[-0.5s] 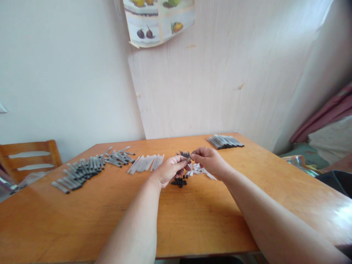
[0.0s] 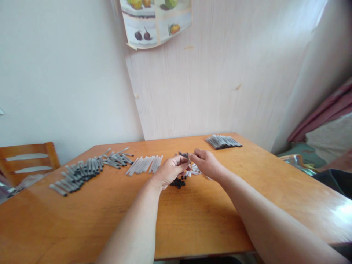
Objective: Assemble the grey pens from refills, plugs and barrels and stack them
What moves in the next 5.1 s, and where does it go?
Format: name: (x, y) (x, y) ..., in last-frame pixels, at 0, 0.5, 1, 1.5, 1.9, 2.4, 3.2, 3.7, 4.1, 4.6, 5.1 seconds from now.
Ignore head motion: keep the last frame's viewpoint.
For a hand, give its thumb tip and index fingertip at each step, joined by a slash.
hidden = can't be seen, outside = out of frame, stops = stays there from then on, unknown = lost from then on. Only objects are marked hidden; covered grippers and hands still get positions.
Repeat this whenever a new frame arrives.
grey pen barrel: (182, 164) (180, 162) (177, 155) (175, 155) (176, 153) stops
black end plug: (188, 155) (179, 147) (169, 147) (166, 147) (166, 147) hidden hidden hidden hidden hidden hidden
left hand: (191, 164)/(191, 164) (181, 154)/(182, 154) (169, 147)/(168, 150) (167, 149)/(167, 147) (165, 149)/(165, 147) (164, 148)/(163, 146) stops
right hand: (190, 155)/(196, 162) (189, 152)/(192, 163) (182, 166)/(185, 168) (183, 159)/(184, 167) (185, 157)/(186, 162) (185, 156)/(186, 165) (184, 159)/(186, 158) (186, 154)/(187, 165) stops

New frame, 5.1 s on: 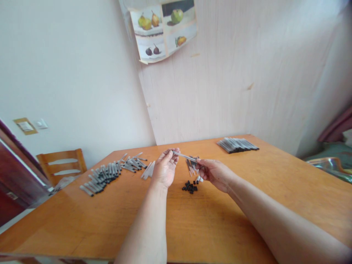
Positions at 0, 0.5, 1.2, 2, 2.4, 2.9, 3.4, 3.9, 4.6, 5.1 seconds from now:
grey pen barrel: (186, 156) (184, 156) (176, 156) stops
black end plug: hidden (172, 151) (163, 152) stops
translucent pen cap: hidden hidden hidden hidden hidden hidden hidden (200, 177) (196, 161) (194, 162)
left hand: (173, 153)/(172, 150) (183, 156)/(184, 153) (177, 154)/(178, 155) stops
right hand: (198, 160)/(197, 168) (198, 160)/(196, 168) (201, 163)/(205, 168) (197, 181)/(194, 178) (201, 177)/(197, 175) (204, 179)/(203, 178) (204, 181)/(202, 181) (202, 179)/(201, 179) (200, 161)/(202, 161) (198, 163)/(199, 164)

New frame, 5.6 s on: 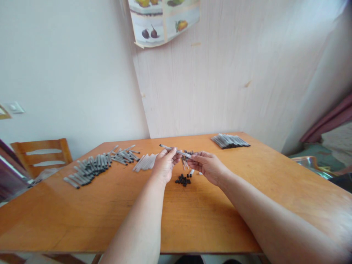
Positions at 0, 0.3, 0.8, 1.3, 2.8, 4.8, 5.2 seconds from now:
grey pen barrel: (174, 150) (175, 150) (177, 151) (177, 151) (184, 154) hidden (227, 135)
black end plug: (161, 145) (161, 146) (162, 146) (163, 146) (183, 139) hidden hidden
translucent pen cap: (188, 155) (189, 155) (189, 156) (190, 154) (185, 170) hidden (219, 131)
left hand: (177, 149)/(176, 150) (178, 149)/(177, 151) (180, 150)/(178, 152) (180, 150)/(178, 151) (189, 156)/(185, 154) (168, 153)/(167, 151) (169, 154)/(168, 152)
right hand: (192, 157)/(193, 158) (192, 157)/(194, 158) (192, 156)/(194, 158) (193, 156)/(195, 157) (198, 151)/(197, 151) unknown

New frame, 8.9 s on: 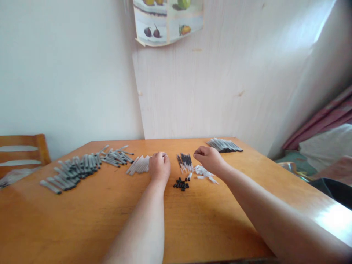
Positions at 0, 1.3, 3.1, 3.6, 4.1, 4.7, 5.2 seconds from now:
grey pen barrel: hidden (166, 162) hidden hidden hidden (167, 153) (171, 155)
black ink refill: hidden hidden hidden (179, 161) (176, 155) (183, 152) (183, 155)
left hand: (165, 156)/(166, 157) (163, 166)/(161, 166) unknown
right hand: (196, 156)/(195, 156) (204, 157)/(202, 159) (185, 171)/(188, 171) (184, 175)/(185, 171) (184, 165)/(186, 166) (200, 154)/(198, 153) (200, 156)/(198, 155)

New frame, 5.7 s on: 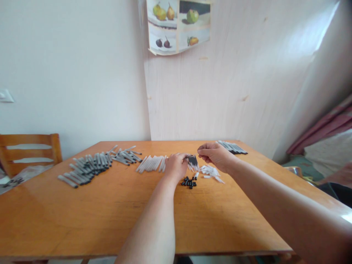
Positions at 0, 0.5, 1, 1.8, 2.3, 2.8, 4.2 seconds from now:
grey pen barrel: (185, 157) (184, 156) (183, 155) (190, 159) (192, 160) (192, 162) (196, 163)
black end plug: hidden hidden (193, 174) (202, 155) (201, 159) stops
left hand: (186, 160)/(191, 157) (186, 159)/(188, 154) (185, 157)/(186, 152) (192, 162)/(196, 158) (192, 163)/(197, 160) (193, 164)/(197, 162) (198, 164)/(201, 162)
right hand: (198, 152)/(199, 153) (201, 162)/(200, 162) (197, 178)/(194, 177) (203, 158)/(201, 158) (203, 161)/(203, 159) (203, 163)/(201, 162) (203, 156)/(206, 167)

